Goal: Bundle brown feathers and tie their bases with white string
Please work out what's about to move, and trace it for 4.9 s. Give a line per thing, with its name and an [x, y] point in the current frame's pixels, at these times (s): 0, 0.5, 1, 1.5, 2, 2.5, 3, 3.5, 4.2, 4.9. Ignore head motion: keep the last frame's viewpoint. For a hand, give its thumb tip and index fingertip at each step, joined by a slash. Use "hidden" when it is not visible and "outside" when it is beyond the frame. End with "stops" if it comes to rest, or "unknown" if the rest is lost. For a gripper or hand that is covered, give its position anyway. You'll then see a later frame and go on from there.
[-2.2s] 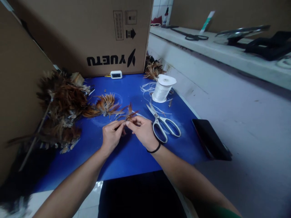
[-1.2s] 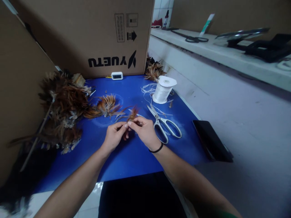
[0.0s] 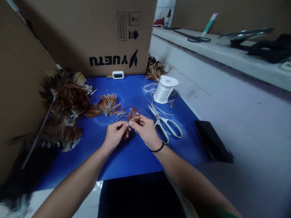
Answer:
small bunch of brown feathers: [133, 116] [134, 116] [133, 116] [131, 116] [135, 118] [138, 117] [136, 118] [136, 119] [110, 105] [116, 110]
left hand: [130, 124]/[131, 128] [129, 125]/[131, 125] [129, 127]/[132, 125] [127, 124]/[130, 127] [131, 127]/[132, 133] [130, 126]/[134, 130] [130, 127]/[133, 131] [131, 128]/[132, 132] [112, 113]/[114, 114] [117, 114]/[117, 117]
right hand: [130, 123]/[132, 123] [132, 123]/[134, 123] [133, 123]/[136, 123] [128, 125]/[131, 123] [129, 128]/[128, 123] [132, 122]/[132, 124] [131, 124]/[131, 126] [130, 127]/[130, 125] [134, 119]/[131, 117] [132, 116]/[131, 118]

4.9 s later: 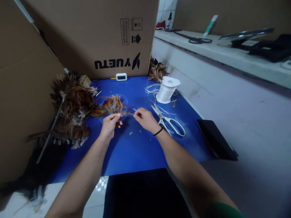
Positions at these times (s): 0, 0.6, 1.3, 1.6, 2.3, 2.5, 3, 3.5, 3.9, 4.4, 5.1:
small bunch of brown feathers: [121, 110] [126, 111] [128, 111] [128, 112] [128, 112] [125, 109] [113, 104] [112, 104] [113, 105] stops
left hand: [122, 114]/[122, 116] [126, 117]/[127, 120] [128, 119]/[129, 122] [128, 119]/[130, 122] [129, 119]/[130, 121] [126, 117]/[127, 118] [115, 111]/[115, 112] [114, 110]/[115, 112] [114, 110]/[115, 112] [119, 113]/[120, 114] [117, 112]/[118, 113]
right hand: [136, 116]/[135, 117] [129, 120]/[126, 116] [132, 115]/[130, 116] [132, 116]/[130, 117] [132, 114]/[131, 113] [136, 109]/[134, 109] [135, 114]/[133, 113] [127, 112]/[127, 112] [136, 111]/[134, 111] [135, 121]/[134, 121] [132, 118]/[131, 120]

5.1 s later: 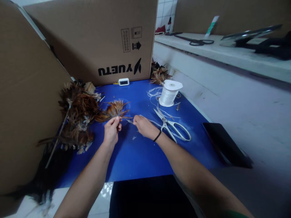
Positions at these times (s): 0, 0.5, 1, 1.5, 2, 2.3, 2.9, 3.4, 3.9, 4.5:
small bunch of brown feathers: [118, 110] [122, 112] [124, 113] [129, 115] [131, 115] [128, 114] [133, 116] stops
left hand: [120, 117]/[121, 118] [126, 120]/[127, 121] [126, 119]/[128, 121] [128, 121]/[130, 122] [129, 122]/[131, 123] [128, 121]/[129, 123] [131, 123]/[132, 125] stops
right hand: [135, 123]/[134, 125] [136, 123]/[134, 122] [138, 122]/[136, 124] [137, 122]/[138, 125] [136, 121]/[138, 123] [139, 116]/[136, 117] [131, 122]/[133, 123] [132, 123]/[134, 122] [132, 122]/[135, 121] [130, 124]/[134, 120]

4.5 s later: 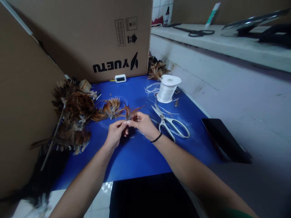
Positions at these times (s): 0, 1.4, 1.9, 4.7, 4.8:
small bunch of brown feathers: [129, 114] [132, 113] [131, 114] [122, 113] [122, 113]
black smartphone: [226, 140] hidden hidden [236, 145] [243, 143]
left hand: [128, 122]/[130, 125] [129, 124]/[131, 127] [128, 122]/[131, 129] [123, 119]/[125, 122] [123, 119]/[125, 122]
right hand: [126, 123]/[131, 119] [128, 119]/[130, 124] [128, 121]/[132, 127] [228, 137]/[232, 136] [229, 137]/[225, 133]

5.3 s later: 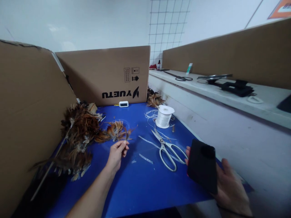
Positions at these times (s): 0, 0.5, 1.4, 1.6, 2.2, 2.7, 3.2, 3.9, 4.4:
black smartphone: [202, 166] [193, 162] [185, 157] [185, 157] [186, 154] [187, 152] [195, 149] [202, 151] [202, 151]
right hand: [221, 156]/[197, 148] [202, 150]/[184, 144] [192, 146]/[174, 140] [192, 145]/[174, 139] [193, 143]/[175, 138] [195, 142]/[177, 137] [205, 139]/[185, 135] [208, 141]/[190, 140] [206, 141]/[191, 141]

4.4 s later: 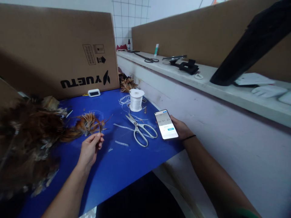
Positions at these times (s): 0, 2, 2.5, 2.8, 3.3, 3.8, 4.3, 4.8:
right hand: [168, 116]/[158, 119] [168, 113]/[164, 116] [167, 111]/[165, 116] [165, 112]/[164, 115] [164, 114]/[163, 115] [163, 115]/[163, 116] [163, 116]/[163, 115] [163, 137]/[171, 123]

